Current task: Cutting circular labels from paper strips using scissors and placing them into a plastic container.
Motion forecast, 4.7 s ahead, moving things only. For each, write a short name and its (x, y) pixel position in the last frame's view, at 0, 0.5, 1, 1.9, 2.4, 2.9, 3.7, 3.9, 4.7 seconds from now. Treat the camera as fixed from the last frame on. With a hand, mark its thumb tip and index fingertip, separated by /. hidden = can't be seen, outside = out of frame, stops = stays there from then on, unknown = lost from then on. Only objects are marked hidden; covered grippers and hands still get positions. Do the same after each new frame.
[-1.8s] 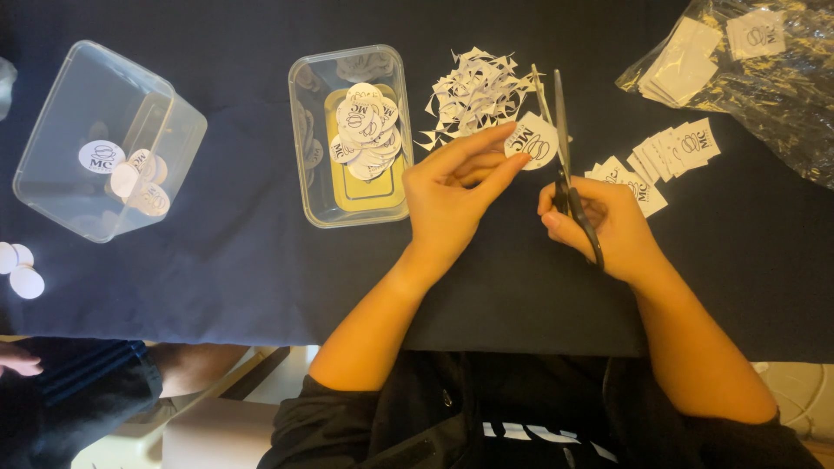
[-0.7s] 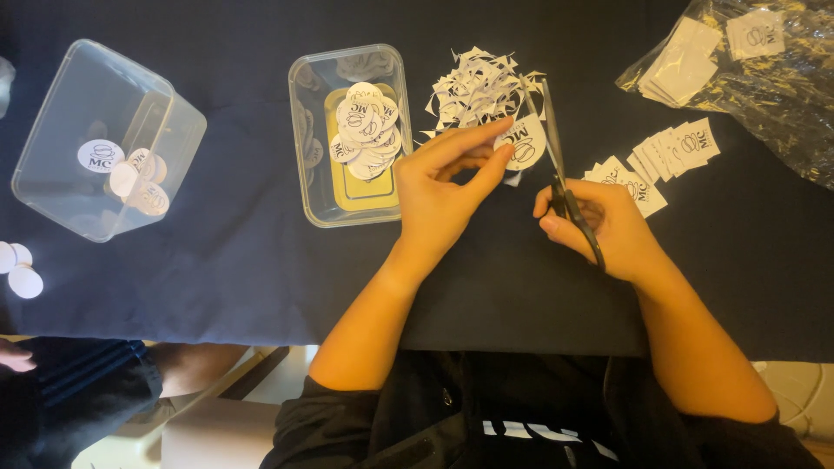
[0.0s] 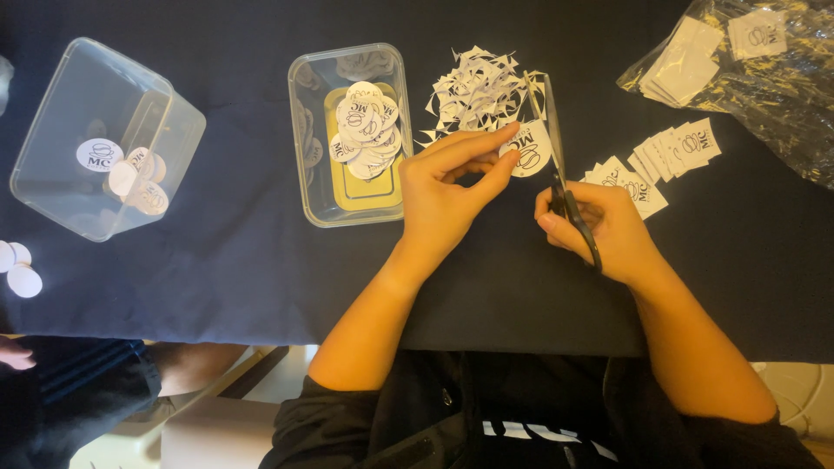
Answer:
left hand: (520, 158)/(510, 126) (515, 157)/(507, 124) (503, 143)/(489, 117) (517, 152)/(505, 131) (513, 148)/(503, 123) (525, 162)/(513, 125) (515, 154)/(499, 121) (520, 156)/(508, 124) (519, 158)/(509, 125)

